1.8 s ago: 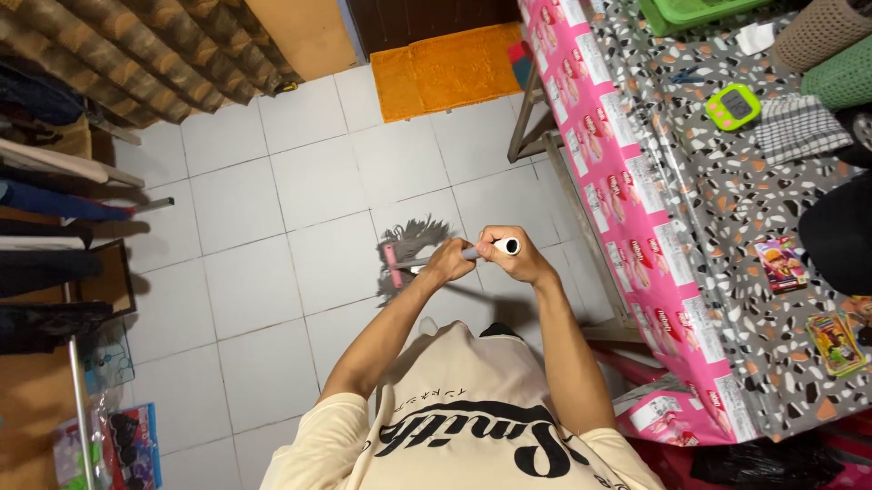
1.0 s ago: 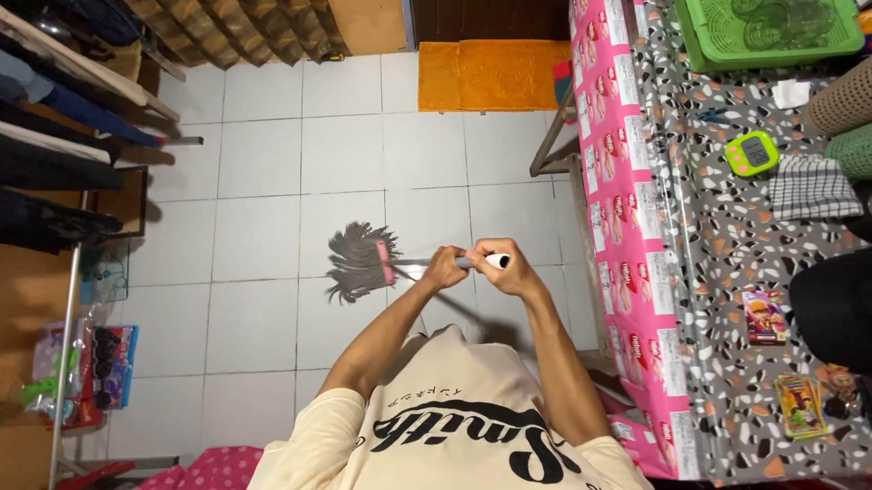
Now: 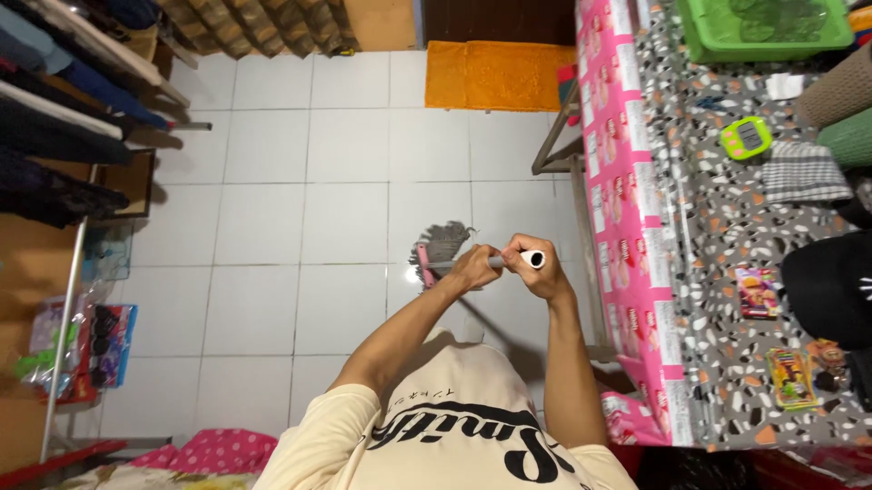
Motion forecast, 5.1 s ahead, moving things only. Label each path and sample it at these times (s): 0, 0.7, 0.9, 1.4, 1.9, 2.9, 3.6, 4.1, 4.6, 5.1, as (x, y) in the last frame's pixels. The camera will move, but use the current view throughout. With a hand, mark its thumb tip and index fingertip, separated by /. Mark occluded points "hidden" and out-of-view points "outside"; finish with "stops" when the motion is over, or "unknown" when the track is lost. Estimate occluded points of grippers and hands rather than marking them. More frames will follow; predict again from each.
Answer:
gray string mop with pink clamp: (436, 264) (292, 305) (297, 316) (439, 329) (512, 328) (285, 372) (404, 405) (456, 406) (356, 411) (233, 417)
left hand: (498, 266)/(499, 265) (382, 298)/(379, 296) (389, 301)/(391, 293) (508, 313)/(511, 304) (564, 329)/(562, 321) (380, 358)/(379, 358) (479, 389)/(481, 381) (521, 399)/(514, 395) (429, 403)/(431, 399) (334, 397)/(337, 394)
right hand: (504, 251)/(510, 263) (375, 296)/(385, 309) (382, 297)/(392, 309) (499, 317)/(517, 331) (545, 339)/(557, 348) (369, 382)/(379, 392) (442, 442)/(458, 448) (491, 441)/(501, 448) (402, 440)/(418, 446) (308, 431)/(319, 444)

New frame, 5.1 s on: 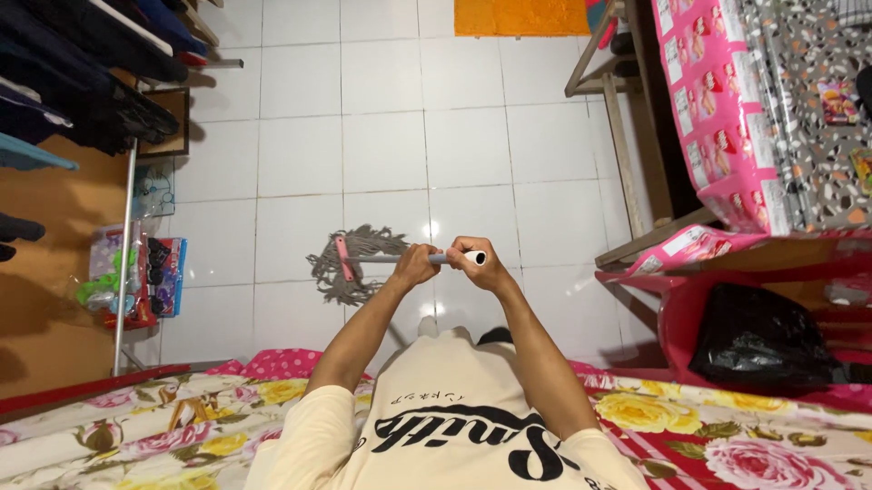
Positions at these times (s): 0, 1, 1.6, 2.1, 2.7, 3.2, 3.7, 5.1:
gray string mop with pink clamp: (360, 259) (503, 280) (480, 266) (323, 267) (273, 273) (393, 286) (387, 274) (252, 271)
left hand: (439, 257)/(439, 257) (563, 280)/(565, 273) (529, 279)/(529, 277) (397, 271)/(401, 270) (372, 268)/(371, 271) (463, 284)/(462, 285) (451, 280)/(452, 276) (349, 264)/(356, 264)
right hand: (447, 250)/(455, 264) (543, 276)/(556, 287) (523, 275)/(535, 286) (383, 271)/(396, 284) (342, 276)/(358, 287) (412, 296)/(433, 304) (408, 276)/(425, 291) (285, 253)/(306, 268)

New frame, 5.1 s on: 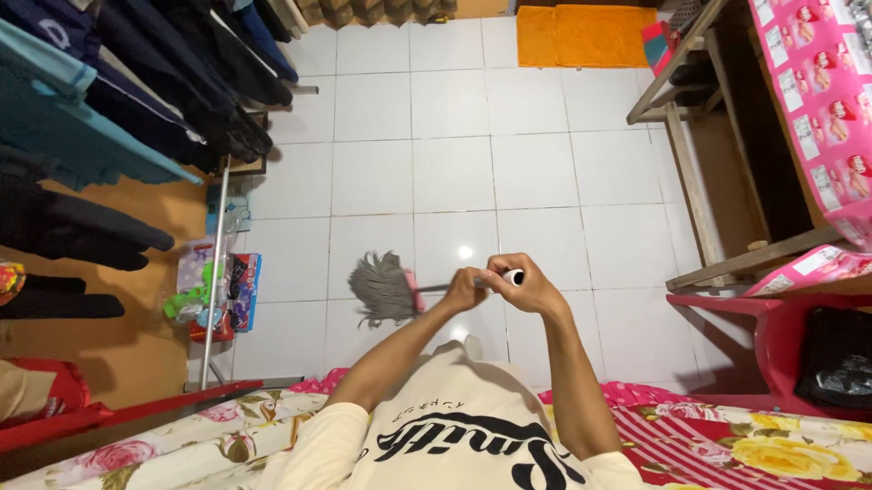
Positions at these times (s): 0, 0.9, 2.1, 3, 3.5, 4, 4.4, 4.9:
gray string mop with pink clamp: (410, 290) (438, 252) (401, 264) (370, 244) (289, 228) (339, 231) (432, 225) (435, 206)
left hand: (484, 284)/(490, 284) (490, 272)/(489, 267) (472, 265)/(472, 266) (436, 258)/(440, 259) (379, 246)/(379, 245) (416, 239)/(419, 238) (492, 248)/(490, 242) (486, 229)/(489, 228)
right hand: (479, 273)/(496, 288) (465, 255)/(477, 269) (448, 245)/(465, 263) (418, 243)/(433, 260) (364, 232)/(370, 249) (391, 210)/(408, 226) (437, 207)/(452, 219) (464, 188)/(475, 207)

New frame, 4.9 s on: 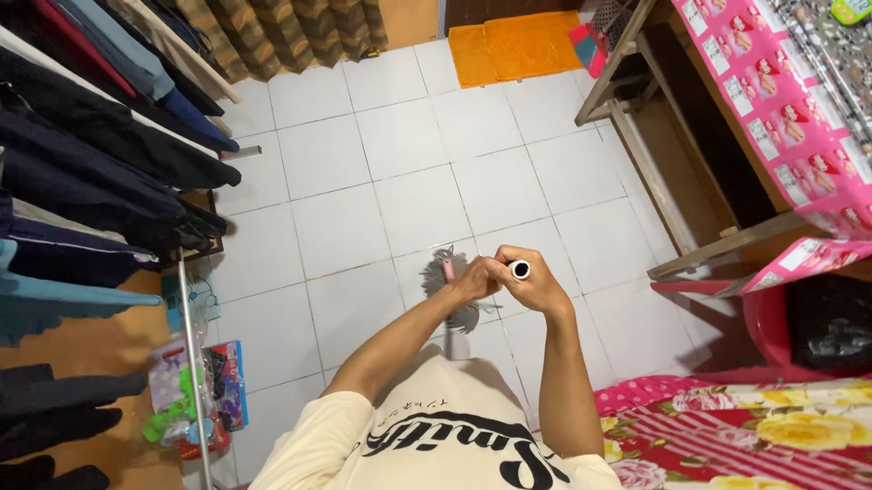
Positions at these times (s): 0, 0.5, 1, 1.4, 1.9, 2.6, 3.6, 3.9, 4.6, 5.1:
gray string mop with pink clamp: (448, 272) (291, 271) (263, 266) (370, 274) (404, 265) (258, 264) (418, 252) (418, 246) (267, 227) (257, 218)
left hand: (498, 277)/(500, 274) (371, 275)/(379, 271) (361, 271)/(364, 264) (439, 280)/(437, 277) (456, 282)/(456, 279) (346, 277)/(351, 274) (473, 266)/(473, 257) (474, 267)/(473, 263) (344, 252)/(351, 251) (352, 235)/(351, 239)
right hand: (488, 262)/(503, 277) (359, 256)/(369, 271) (344, 256)/(353, 272) (382, 261)/(401, 275) (411, 263)/(425, 277) (333, 265)/(343, 281) (430, 236)/(441, 252) (441, 232)/(454, 250) (326, 233)/(338, 248) (327, 219)/(340, 235)

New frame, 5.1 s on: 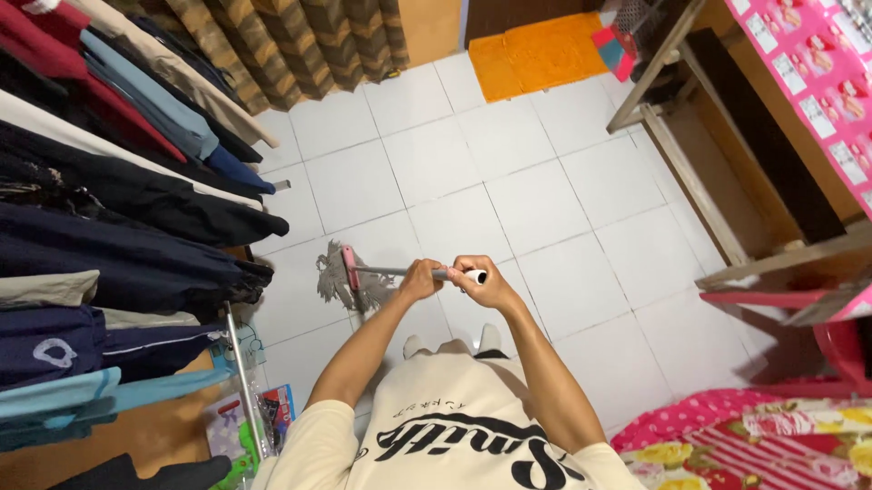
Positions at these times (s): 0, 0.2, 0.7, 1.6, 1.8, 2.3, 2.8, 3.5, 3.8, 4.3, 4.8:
gray string mop with pink clamp: (361, 269) (395, 270) (530, 258) (407, 262) (355, 266) (327, 254) (448, 215) (503, 177) (434, 188) (365, 197) (449, 196)
left hand: (444, 271)/(442, 275) (475, 271)/(479, 268) (578, 267)/(577, 262) (470, 269)/(468, 270) (430, 269)/(435, 270) (413, 252)/(412, 257) (513, 215)/(514, 213) (544, 204)/(539, 205) (486, 209)/(486, 211) (439, 218)/(439, 220) (510, 210)/(517, 205)
right hand: (448, 271)/(460, 285) (487, 259)/(498, 274) (572, 246)/(586, 260) (479, 254)/(488, 266) (442, 251)/(447, 264) (418, 234)/(426, 249) (508, 171)/(522, 188) (536, 168)/(546, 182) (492, 176)/(504, 191) (453, 191)/(458, 206) (513, 159)/(525, 180)

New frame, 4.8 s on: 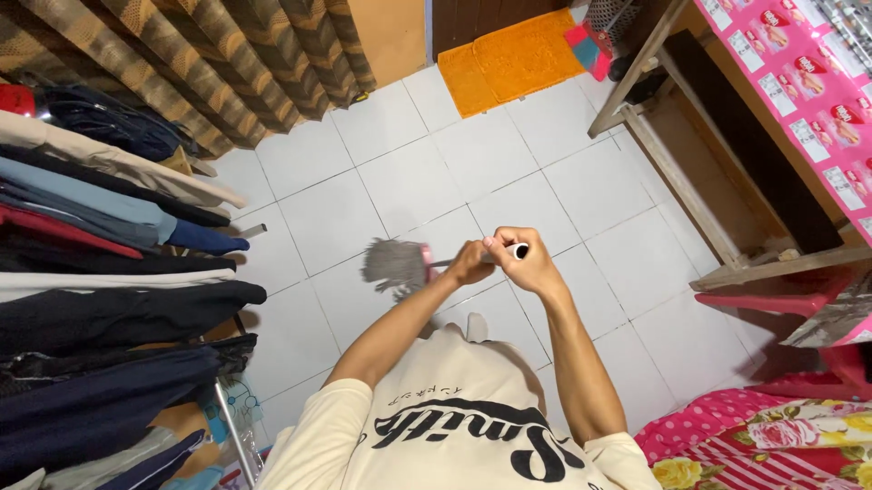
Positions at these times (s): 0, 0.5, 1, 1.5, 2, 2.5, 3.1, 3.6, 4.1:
gray string mop with pink clamp: (421, 264) (461, 254) (364, 266) (296, 253) (365, 221) (457, 176) (345, 190) (285, 190) (369, 170)
left hand: (490, 262)/(498, 256) (507, 268)/(505, 265) (426, 268)/(429, 269) (387, 259)/(384, 265) (447, 214)/(455, 212) (508, 193)/(504, 195) (405, 205)/(410, 204) (363, 204)/(372, 201) (445, 184)/(452, 183)
right hand: (486, 239)/(501, 260) (473, 250)/(487, 266) (423, 261)/(435, 274) (388, 249)/(395, 263) (433, 180)/(451, 193) (462, 161)/(484, 173) (390, 171)/(403, 186) (355, 172)/(366, 188) (428, 132)/(442, 150)

